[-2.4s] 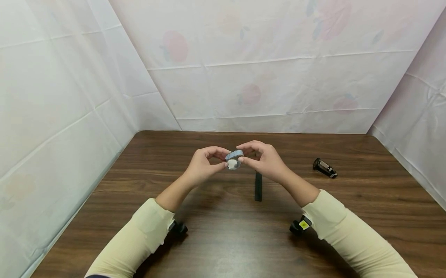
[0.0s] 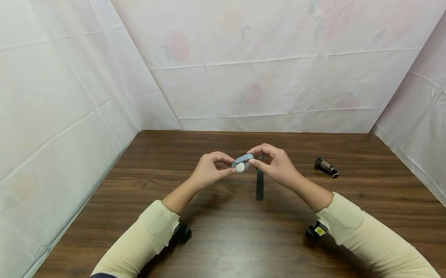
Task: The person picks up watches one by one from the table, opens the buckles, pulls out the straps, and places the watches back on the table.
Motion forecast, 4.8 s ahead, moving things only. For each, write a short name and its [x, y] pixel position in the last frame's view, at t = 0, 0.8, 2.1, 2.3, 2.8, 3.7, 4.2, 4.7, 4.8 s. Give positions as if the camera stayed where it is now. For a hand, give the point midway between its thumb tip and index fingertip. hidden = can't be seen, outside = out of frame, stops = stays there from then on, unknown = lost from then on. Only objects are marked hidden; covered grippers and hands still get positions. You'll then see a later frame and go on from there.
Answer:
right hand: [244, 160] [241, 165] [244, 167] [245, 166] [240, 170] [243, 169] [244, 169] stops

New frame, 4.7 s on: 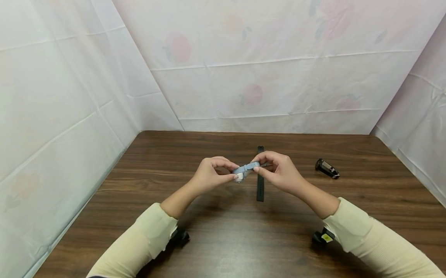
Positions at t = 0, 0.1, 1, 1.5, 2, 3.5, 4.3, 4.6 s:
left hand: [231, 174] [231, 174] [231, 174] [231, 174] [233, 170] [238, 171] [236, 169] [238, 164]
right hand: [247, 167] [247, 167] [250, 159] [252, 156] [251, 155] [248, 161] [252, 157] [253, 155]

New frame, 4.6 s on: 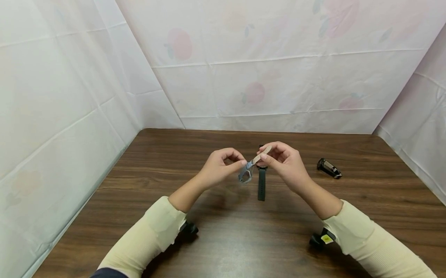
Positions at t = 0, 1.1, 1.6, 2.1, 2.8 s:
right hand: [254, 154] [252, 159] [254, 156] [257, 152] [262, 145]

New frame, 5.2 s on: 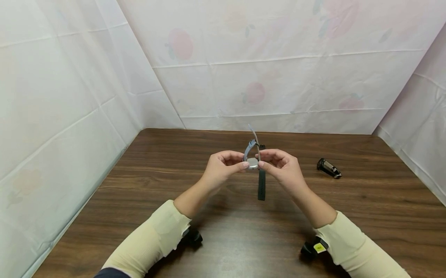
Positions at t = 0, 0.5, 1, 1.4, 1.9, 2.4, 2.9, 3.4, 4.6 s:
light blue wristwatch: [252, 161] [253, 162] [253, 164] [254, 166] [250, 170] stops
left hand: [241, 162] [242, 164] [243, 165] [244, 161] [245, 161] [245, 160] [244, 157] [242, 156] [238, 151]
right hand: [253, 159] [253, 161] [253, 164] [254, 166] [250, 171] [250, 171] [250, 173] stops

